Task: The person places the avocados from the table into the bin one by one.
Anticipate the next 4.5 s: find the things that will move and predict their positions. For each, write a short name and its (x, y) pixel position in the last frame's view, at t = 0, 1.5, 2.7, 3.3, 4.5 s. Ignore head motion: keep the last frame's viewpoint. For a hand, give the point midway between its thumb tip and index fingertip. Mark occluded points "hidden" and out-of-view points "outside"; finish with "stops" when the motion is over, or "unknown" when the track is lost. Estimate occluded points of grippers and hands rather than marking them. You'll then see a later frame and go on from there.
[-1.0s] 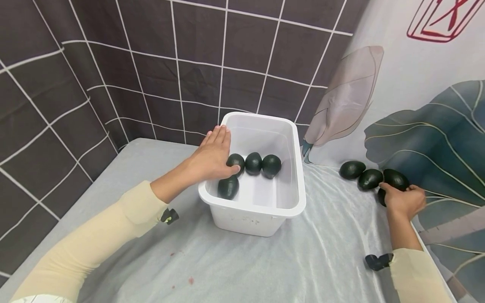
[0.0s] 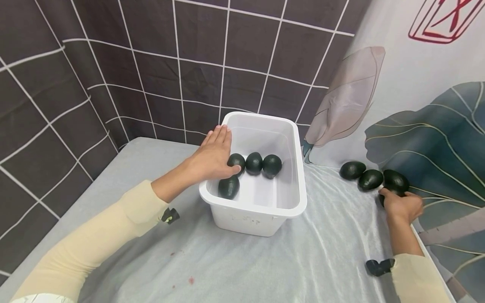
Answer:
dark green avocado: (387, 199) (376, 170) (351, 156) (341, 148) (333, 137)
right hand: (402, 192) (382, 165) (356, 150) (345, 142) (333, 129)

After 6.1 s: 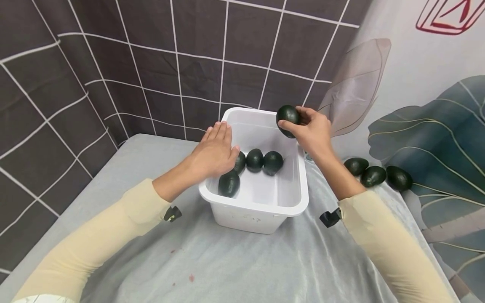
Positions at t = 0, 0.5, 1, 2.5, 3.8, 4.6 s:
dark green avocado: (288, 120) (239, 198) stops
right hand: (292, 114) (290, 117) (295, 120) (319, 129) (354, 148) (372, 157)

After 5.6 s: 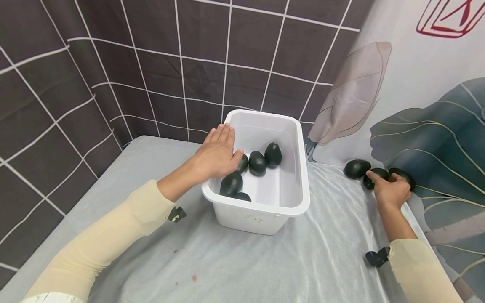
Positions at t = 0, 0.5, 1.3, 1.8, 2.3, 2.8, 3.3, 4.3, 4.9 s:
dark green avocado: (376, 178) (377, 178) (378, 180) (381, 177) (376, 171) (363, 165) (356, 158) (339, 149) (332, 141)
right hand: (386, 173) (387, 174) (390, 178) (390, 174) (385, 168) (372, 161) (365, 155) (346, 145) (339, 137)

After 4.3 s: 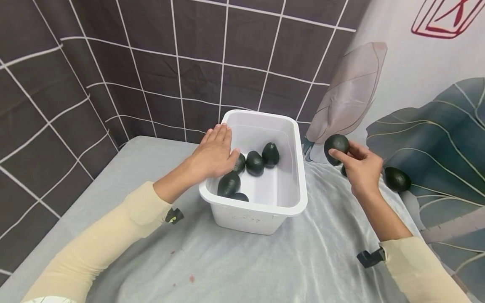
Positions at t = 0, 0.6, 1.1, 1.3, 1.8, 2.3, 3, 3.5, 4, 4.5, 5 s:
dark green avocado: (336, 149) (329, 141) (321, 134) (318, 130) (307, 127) (297, 128) (260, 204) stops
right hand: (343, 145) (336, 137) (328, 129) (325, 126) (314, 123) (303, 124) (301, 126) (306, 128) (308, 132) (312, 135) (316, 140)

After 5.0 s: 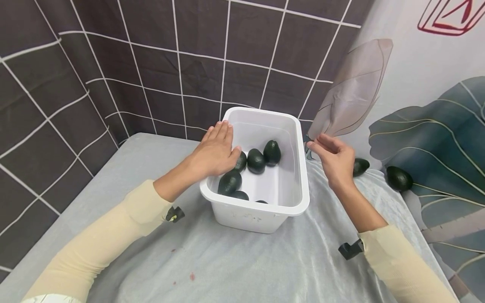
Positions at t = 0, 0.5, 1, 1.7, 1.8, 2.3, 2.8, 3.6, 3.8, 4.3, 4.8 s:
right hand: (318, 138) (323, 143) (330, 147) (341, 150) (342, 152) (349, 154) (354, 155) (362, 158) (363, 159) (367, 161) (366, 164)

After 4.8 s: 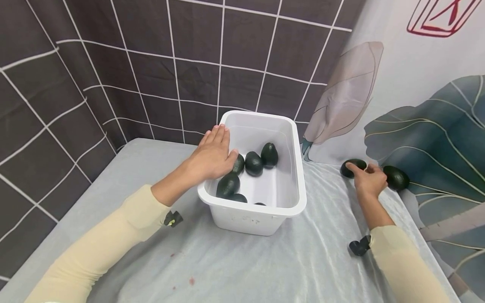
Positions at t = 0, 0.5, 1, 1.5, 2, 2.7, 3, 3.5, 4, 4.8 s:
dark green avocado: (353, 168) (353, 168) (353, 168) (353, 168) (348, 168) (341, 166) (336, 165) (329, 161) (323, 157) (322, 147)
right hand: (362, 164) (356, 164) (360, 162) (359, 163) (355, 162) (348, 160) (344, 159) (337, 155) (330, 151) (328, 141)

